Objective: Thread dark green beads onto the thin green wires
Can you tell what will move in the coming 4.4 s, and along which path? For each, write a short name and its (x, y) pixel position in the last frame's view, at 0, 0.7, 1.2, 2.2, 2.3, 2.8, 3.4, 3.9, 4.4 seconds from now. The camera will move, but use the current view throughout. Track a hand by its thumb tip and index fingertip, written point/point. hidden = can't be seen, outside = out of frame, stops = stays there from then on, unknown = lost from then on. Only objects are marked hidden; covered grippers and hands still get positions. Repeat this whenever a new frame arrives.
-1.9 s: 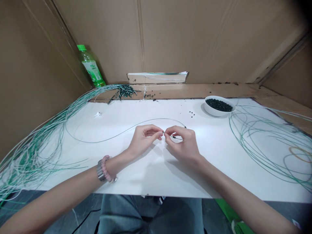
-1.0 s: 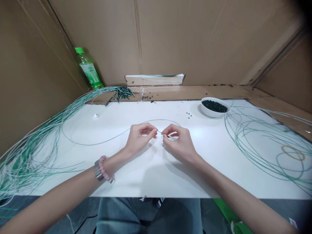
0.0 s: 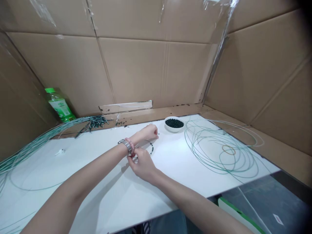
thin green wire with threaded beads: (73, 177) (64, 182) (98, 154) (96, 156) stops
dark green bead: hidden (133, 132) (127, 155) stops
left hand: (157, 138)/(156, 137) (134, 132)/(135, 135) (127, 155)/(129, 157) stops

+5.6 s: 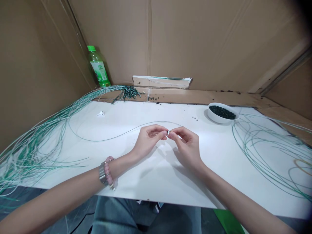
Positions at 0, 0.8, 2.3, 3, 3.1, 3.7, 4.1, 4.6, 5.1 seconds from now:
thin green wire with threaded beads: (136, 127) (136, 128) (135, 129) (129, 140) (113, 140) (116, 139) (108, 140) (136, 127) (137, 127)
dark green bead: hidden hidden hidden hidden hidden hidden (167, 114) (169, 132) (168, 133)
left hand: (168, 132)/(168, 133) (168, 132)/(166, 134) (165, 131)/(164, 134) (180, 114)/(180, 114) (184, 114)/(186, 114) (195, 115)/(194, 118) (171, 115)/(168, 116) (170, 133)/(169, 133) (169, 133)/(168, 134)
right hand: (171, 133)/(170, 135) (170, 136)/(168, 137) (170, 138)/(170, 138) (164, 139)/(163, 142) (162, 140)/(162, 143) (164, 143)/(163, 145) (176, 134)/(175, 137) (171, 135)/(171, 139) (171, 137)/(170, 140)

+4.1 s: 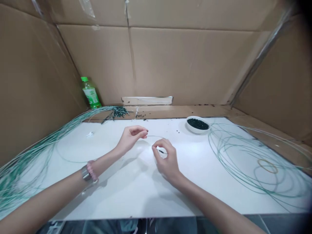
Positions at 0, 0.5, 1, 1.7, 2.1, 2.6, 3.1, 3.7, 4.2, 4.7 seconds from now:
thin green wire with threaded beads: (93, 160) (121, 145) stops
dark green bead: (147, 131) (150, 146) (149, 147) stops
left hand: (150, 131)/(148, 132) (150, 147)/(151, 148) (149, 148)/(149, 148) (149, 149)/(149, 150) (150, 150)/(151, 151) (149, 151)/(151, 151) stops
right hand: (155, 148)/(154, 151) (152, 149)/(151, 152) (152, 151)/(151, 153) (152, 151)/(150, 154) (152, 152)/(151, 154) (152, 153)/(150, 155) (150, 151)/(149, 153) (152, 151)/(150, 155) (152, 152)/(150, 156) (150, 151)/(150, 150)

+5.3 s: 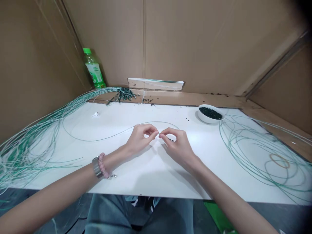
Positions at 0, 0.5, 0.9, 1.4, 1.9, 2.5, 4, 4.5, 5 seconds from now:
thin green wire with threaded beads: (131, 128) (111, 137) (110, 139) (132, 127) stops
dark green bead: hidden hidden hidden (160, 128) (161, 134) stops
left hand: (157, 133)/(156, 136) (181, 118)/(181, 118) (186, 117)/(186, 118) (160, 129)/(159, 129) (161, 135)/(160, 136) (159, 137)/(160, 138) (162, 134)/(161, 135) stops
right hand: (163, 135)/(160, 136) (154, 144)/(152, 146) (155, 145)/(153, 148) (167, 134)/(168, 137) (163, 137)/(166, 141) stops

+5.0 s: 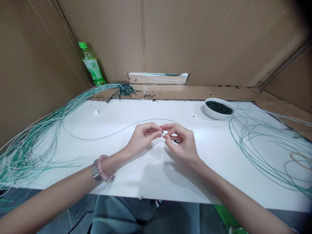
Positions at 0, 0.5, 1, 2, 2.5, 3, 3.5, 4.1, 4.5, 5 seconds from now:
right hand: (166, 137)/(168, 141) (166, 138)/(168, 141) (167, 137)/(170, 141) (167, 137)/(169, 141) (166, 137)/(166, 140) (168, 134)/(166, 137) (167, 136)/(165, 139) (167, 134)/(163, 138) (162, 134)/(160, 133) (166, 134)/(163, 133)

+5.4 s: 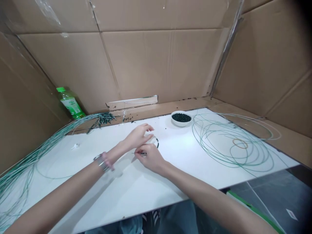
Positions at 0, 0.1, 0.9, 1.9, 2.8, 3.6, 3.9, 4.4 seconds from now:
thin green wire with threaded beads: (88, 164) (78, 171) (115, 148) (106, 148) stops
left hand: (152, 134)/(153, 131) (157, 132)/(158, 130) (145, 124)/(144, 125) (131, 151)/(132, 151) (133, 152)/(132, 152) (134, 151)/(134, 151) (135, 152)/(134, 152) (135, 154)/(135, 153)

